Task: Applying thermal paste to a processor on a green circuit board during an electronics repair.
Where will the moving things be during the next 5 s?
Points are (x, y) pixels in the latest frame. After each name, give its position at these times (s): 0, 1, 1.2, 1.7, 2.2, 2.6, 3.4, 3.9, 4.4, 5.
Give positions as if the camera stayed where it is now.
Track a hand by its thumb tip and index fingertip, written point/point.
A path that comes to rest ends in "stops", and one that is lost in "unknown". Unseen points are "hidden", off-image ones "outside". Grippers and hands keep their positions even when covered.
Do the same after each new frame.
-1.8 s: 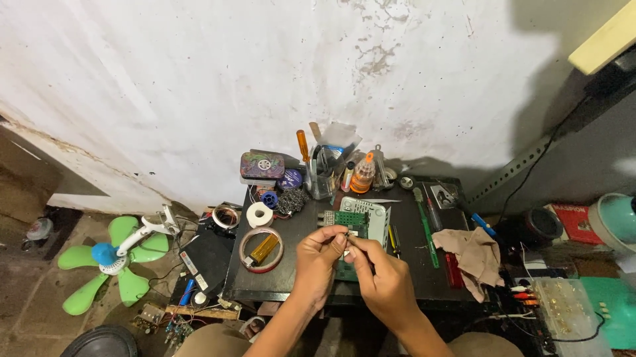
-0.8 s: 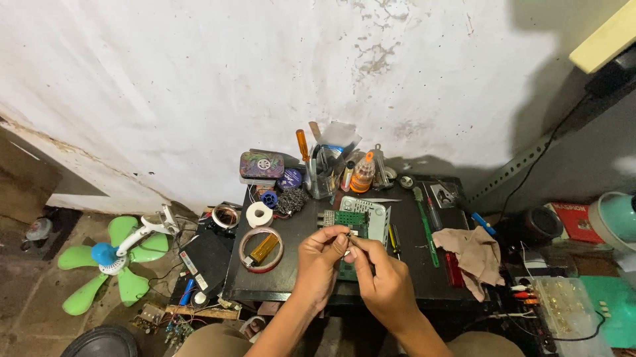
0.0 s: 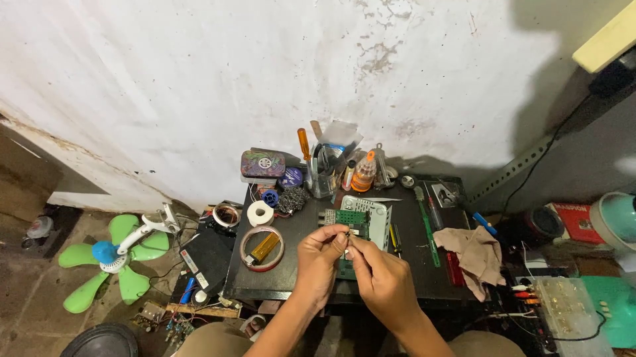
green circuit board: (350, 244) (350, 244) (350, 244) (350, 244) (350, 244) (350, 244) (351, 247) (353, 244) (350, 227) (360, 186)
flat metal cutter blade: (356, 246) (400, 218) (413, 247) (414, 244) (406, 238) stops
tiny dark electronic component: (348, 234) (348, 241) (345, 242) (345, 244) (358, 248) (357, 249) (374, 246) (375, 245) (383, 220) (384, 188)
left hand: (347, 239)/(348, 231) (346, 244)/(348, 237) (345, 243)/(347, 237) (345, 246)/(345, 238) (354, 249)/(349, 244) (356, 254)/(350, 250) (334, 253)/(319, 253) (334, 246)/(326, 243) (333, 225)/(329, 220) (339, 188)/(360, 181)
right hand: (353, 253)/(351, 239) (404, 228)/(398, 217) (414, 235)/(415, 229) (417, 244)/(422, 229) (372, 260)/(367, 247) (363, 261)/(359, 251) (377, 246)/(378, 245) (376, 246)/(378, 246) (383, 229)/(383, 224) (388, 195)/(382, 189)

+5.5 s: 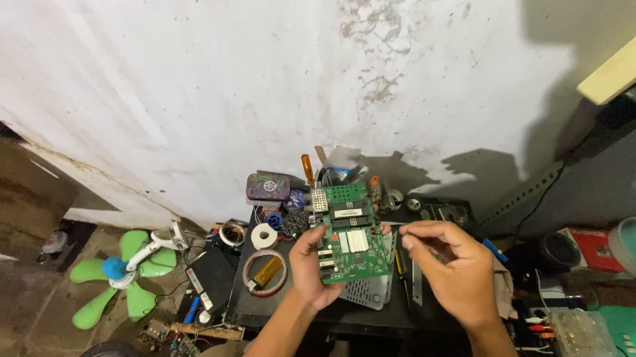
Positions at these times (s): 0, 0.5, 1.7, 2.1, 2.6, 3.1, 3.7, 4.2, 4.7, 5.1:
green circuit board: (349, 232) (342, 239) (341, 241) (321, 231) (307, 223) (308, 227) (318, 231) (313, 232) stops
flat metal cutter blade: (417, 283) (417, 283) (417, 283) (417, 283) (417, 283) (417, 283) (410, 264) (405, 262) (390, 251) (307, 306)
tiny dark electronic component: (401, 234) (359, 270) (344, 286) hidden hidden hidden hidden hidden hidden hidden
left hand: (321, 229)/(350, 218) (295, 219)/(350, 204) (296, 224)/(336, 216) (268, 216)/(329, 189) (247, 199)/(306, 194) (252, 215)/(312, 185) (265, 223)/(310, 203) (259, 224)/(312, 197) (256, 221)/(319, 189) (264, 226)/(319, 191)
right hand: (408, 246)/(410, 236) (367, 282)/(361, 268) (351, 296)/(349, 283) (409, 249)/(408, 240) (366, 269)/(366, 271) (415, 248)/(416, 245) (420, 270)/(424, 272) (418, 270)/(426, 259) (417, 239)/(415, 230) (343, 302)/(338, 307)

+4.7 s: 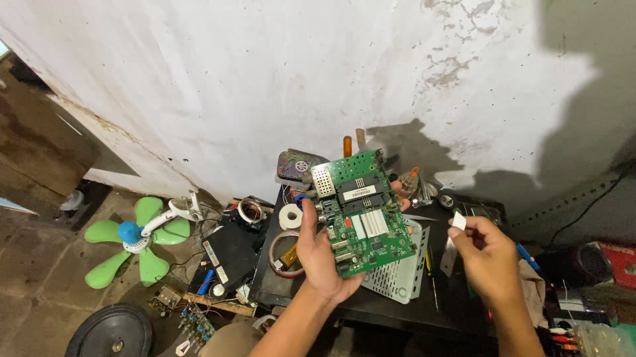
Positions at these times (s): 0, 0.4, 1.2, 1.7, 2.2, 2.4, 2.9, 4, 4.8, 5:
flat metal cutter blade: (453, 243) (384, 289) (366, 272) (365, 271) stops
left hand: (303, 196)/(372, 170) (313, 202)/(372, 172) (312, 205)/(369, 172) stops
right hand: (455, 235)/(452, 226) (381, 290)/(375, 294) (369, 289)/(362, 296) (369, 289)/(363, 294) (370, 288)/(362, 292) (369, 288)/(363, 292) (370, 289)/(363, 294) (372, 291)/(366, 297) (372, 298)/(369, 288) (372, 298)/(369, 288)

